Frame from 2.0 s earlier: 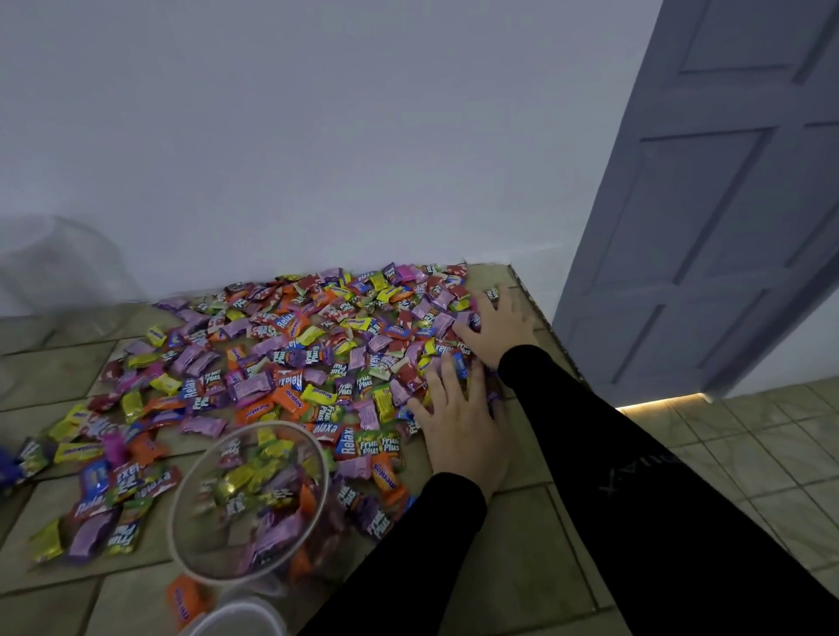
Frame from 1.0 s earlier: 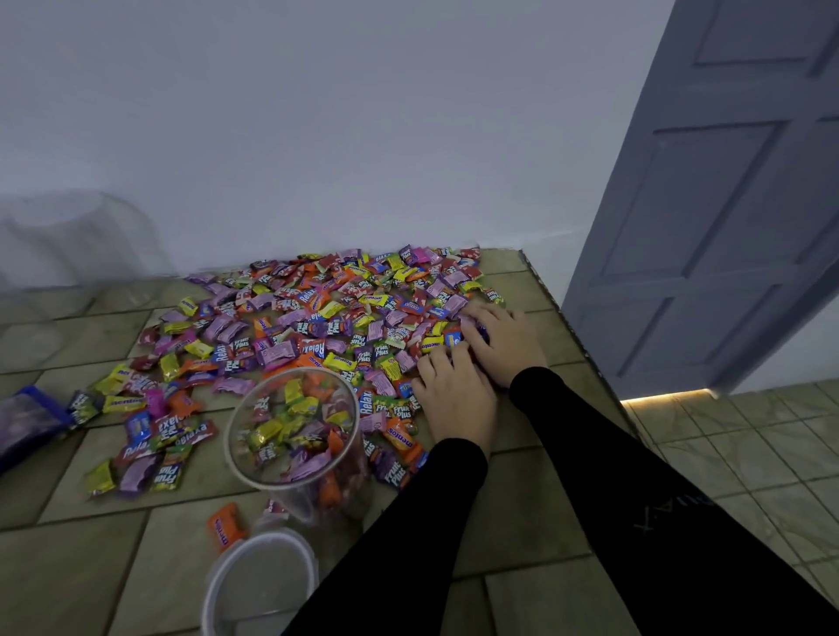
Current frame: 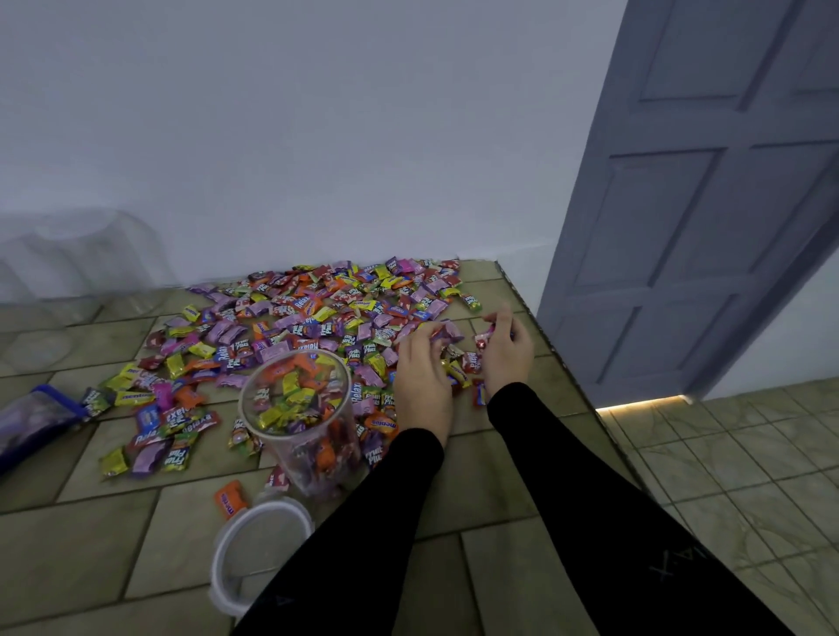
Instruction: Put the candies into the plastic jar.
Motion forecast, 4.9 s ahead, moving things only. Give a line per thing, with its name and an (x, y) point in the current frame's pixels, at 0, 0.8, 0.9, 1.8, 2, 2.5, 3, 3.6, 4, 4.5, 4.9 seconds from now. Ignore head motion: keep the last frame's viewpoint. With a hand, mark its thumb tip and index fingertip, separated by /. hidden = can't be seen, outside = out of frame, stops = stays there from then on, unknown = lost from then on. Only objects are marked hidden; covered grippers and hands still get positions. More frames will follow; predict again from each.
handful of wrapped candies: (433, 348) (396, 217) (366, 227) (250, 310) (257, 317) (266, 358) hidden hidden hidden hidden hidden
handful of wrapped candies: (486, 338) (447, 265) (426, 265) (356, 288) (350, 291) (349, 288) (345, 294) (359, 286) (349, 295) (324, 330) (311, 393)
left hand: (433, 341)/(437, 326) (386, 215)/(403, 192) (355, 226)/(368, 207) (249, 284)/(269, 289) (260, 293)/(281, 311) (257, 334)/(279, 332) (217, 345)/(320, 357) (235, 345)/(319, 361) (239, 342)/(322, 361) (245, 341)/(322, 358) (246, 339)/(321, 359)
right hand: (506, 303)/(481, 322) (469, 233)/(438, 246) (440, 229)/(405, 244) (360, 248)/(320, 273) (357, 251)/(314, 276) (355, 252)/(312, 278) (337, 250)/(305, 277) (315, 262)/(308, 270) (300, 295)/(297, 297) (280, 300)/(272, 322) (281, 294)/(260, 310)

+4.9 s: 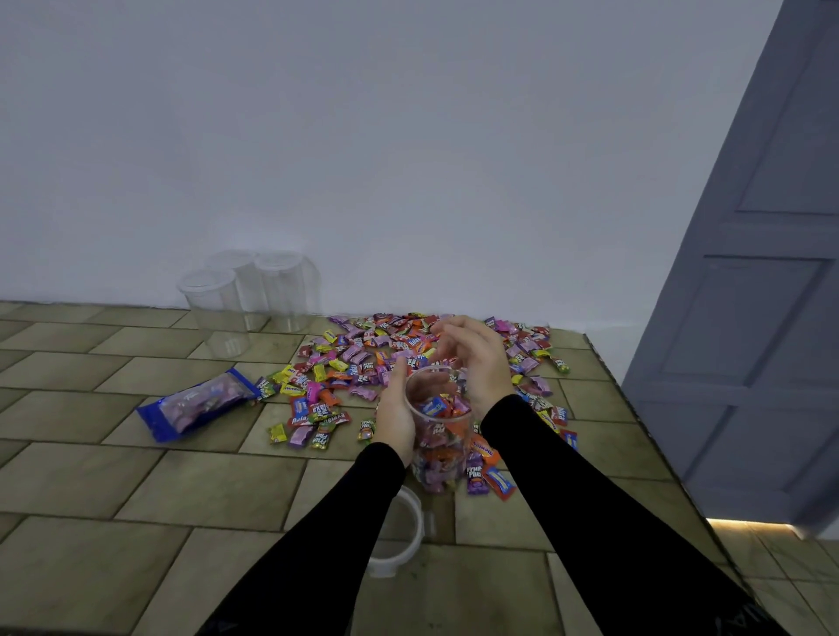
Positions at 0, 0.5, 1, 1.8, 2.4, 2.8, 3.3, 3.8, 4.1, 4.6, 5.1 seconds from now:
handful of wrapped candies: hidden hidden hidden (488, 394) (495, 390) (499, 384) (512, 372) (523, 294) (453, 290) (424, 330) (426, 345)
handful of wrapped candies: hidden hidden hidden (518, 394) (523, 388) (531, 376) (552, 370) (550, 318) (507, 304) (484, 310) (482, 311)
left hand: (403, 355)/(448, 381) (449, 305)/(463, 304) (537, 427)/(530, 397) (511, 407)/(497, 380) (494, 401)/(496, 377) (496, 400)/(502, 367) (499, 395)/(513, 352) (517, 310)/(526, 279) (448, 304)/(456, 280) (430, 337)/(436, 316) (438, 349)/(432, 361)
right hand: (445, 325)/(431, 333) (516, 344)/(499, 351) (551, 418)/(545, 409) (513, 396)/(512, 374) (520, 384)/(525, 388) (526, 371)/(528, 384) (544, 364)/(539, 374) (542, 315)/(532, 330) (506, 300)/(492, 319) (485, 302)/(471, 321) (483, 305)/(471, 323)

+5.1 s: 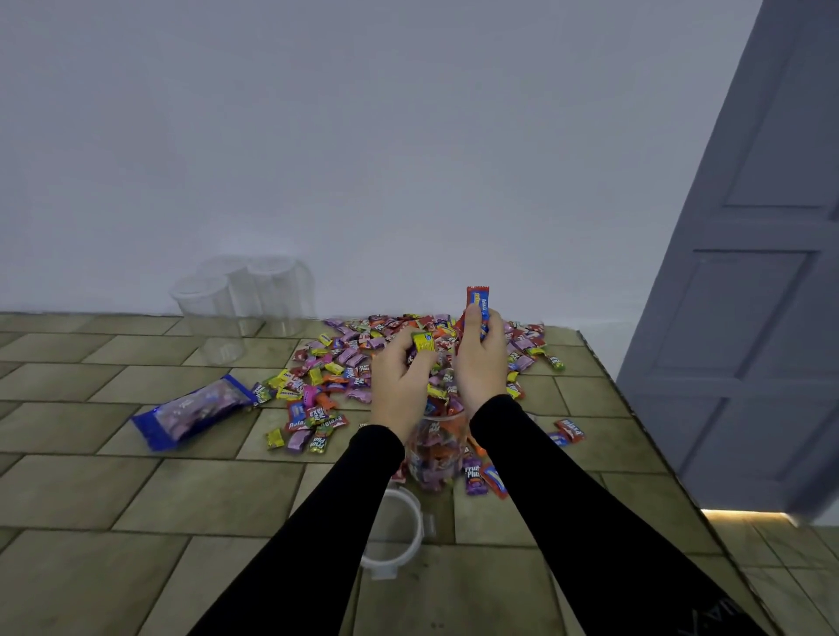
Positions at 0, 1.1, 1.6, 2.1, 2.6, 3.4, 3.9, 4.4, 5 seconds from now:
handful of wrapped candies: (476, 311) (472, 313) (456, 328) (439, 340) (418, 370) (423, 396) (424, 401) (432, 401) hidden
left hand: (433, 350)/(427, 362) (385, 360)/(445, 377) (387, 359)/(443, 374) (393, 360)/(445, 379) (392, 358)/(433, 372) (396, 359)/(443, 375) (396, 361)/(438, 371) (397, 328)/(423, 337) (520, 462)/(518, 432)
right hand: (476, 305)/(465, 324) (473, 306)/(460, 321) (461, 316)/(443, 327) (439, 346)/(448, 361) (423, 373)/(441, 378) (429, 384)/(428, 379) (425, 402)/(415, 398) (425, 346)/(426, 343) (529, 420)/(537, 412)

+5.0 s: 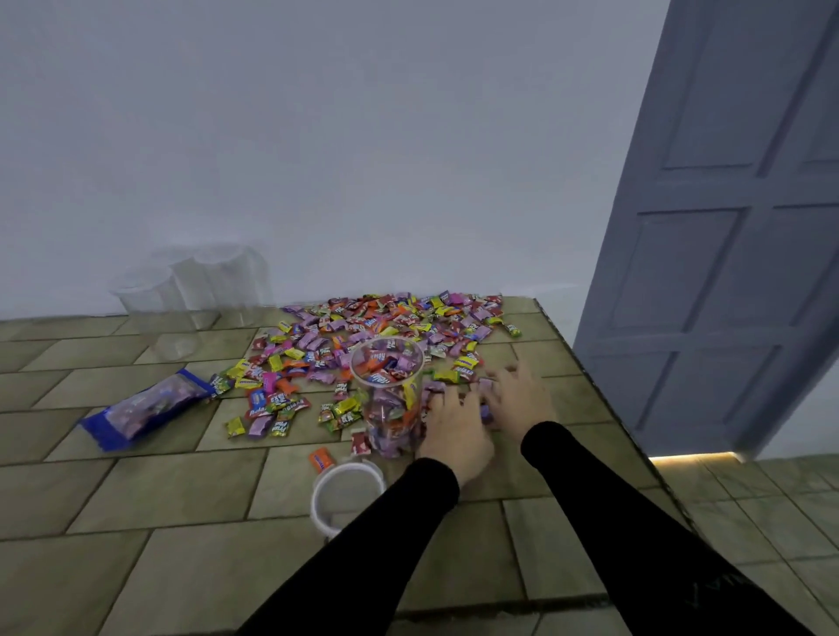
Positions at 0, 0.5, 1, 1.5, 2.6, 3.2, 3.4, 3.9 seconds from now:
handful of wrapped candies: hidden hidden (441, 379) (448, 384) (411, 295) (366, 317) (365, 320) (375, 341)
handful of wrapped candies: hidden hidden (465, 366) (468, 375) (456, 297) (414, 300) stops
left hand: (476, 423)/(475, 396) (466, 419)/(462, 385) (458, 395)/(443, 357) (451, 400)/(457, 415) (410, 272)/(415, 272) (362, 299)/(374, 294) (363, 300)/(379, 297) (370, 328)/(382, 324)
right hand: (485, 384)/(494, 376) (468, 388)/(477, 361) (451, 369)/(451, 357) (467, 364)/(472, 381) (478, 257)/(459, 293) (443, 265)/(422, 296) (444, 267)/(421, 297) (439, 267)/(414, 296)

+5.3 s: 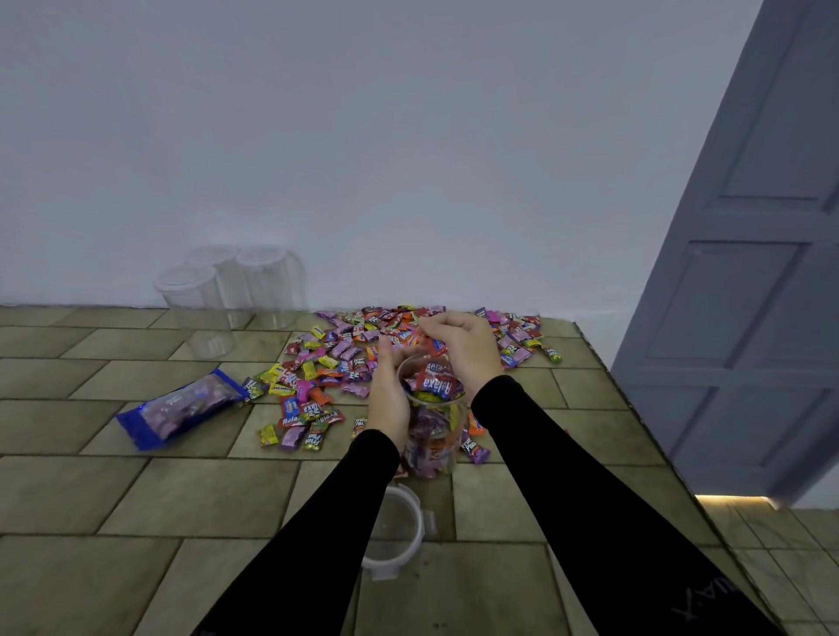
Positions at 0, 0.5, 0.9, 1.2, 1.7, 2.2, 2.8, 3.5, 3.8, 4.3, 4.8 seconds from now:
handful of wrapped candies: (438, 375) (425, 380) (421, 384) (422, 387) (424, 389) (435, 382) stops
left hand: (386, 336)/(432, 353) (389, 337)/(429, 348) (386, 334)/(429, 350) (387, 334)/(430, 350) (385, 336)/(430, 351) (409, 324)/(426, 323) (527, 432)/(521, 397) (533, 377)/(515, 359) (516, 372)/(503, 355) (505, 361)/(499, 353) (505, 349)/(506, 342)
right hand: (420, 320)/(414, 335) (426, 367)/(416, 364) (427, 384)/(432, 384) (428, 387)/(424, 378) (434, 383)/(430, 388) (471, 326)/(471, 339) (546, 436)/(545, 422) (536, 376)/(534, 351) (528, 361)/(520, 333) (530, 354)/(509, 340) (536, 338)/(526, 324)

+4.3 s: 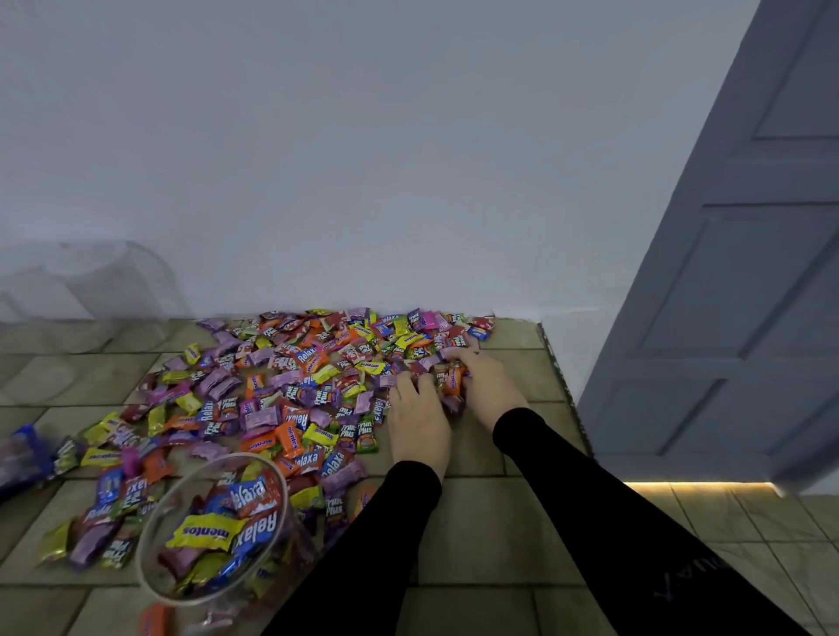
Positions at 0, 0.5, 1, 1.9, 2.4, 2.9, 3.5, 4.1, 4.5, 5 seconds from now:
handful of wrapped candies: (417, 386) (413, 380) (440, 340) (166, 420) (166, 458) (195, 520) hidden hidden hidden hidden
handful of wrapped candies: (455, 375) (469, 367) (490, 332) (255, 388) (268, 432) (252, 451) (188, 501) (200, 521) (192, 529) (220, 529)
left hand: (429, 395)/(425, 380) (420, 388)/(425, 373) (441, 326)/(447, 319) (150, 397)/(189, 393) (167, 435)/(193, 442) (102, 453)/(211, 443) (113, 444)/(229, 465) (129, 444)/(225, 470) (128, 440)/(248, 462) (189, 582)/(148, 620)
right hand: (467, 381)/(441, 360) (467, 369)/(451, 350) (489, 332)/(476, 306) (257, 380)/(227, 361) (278, 413)/(234, 410) (265, 429)/(214, 426) (207, 484)/(165, 472) (156, 527)/(162, 520) (149, 536)/(161, 521) (137, 611)/(275, 453)

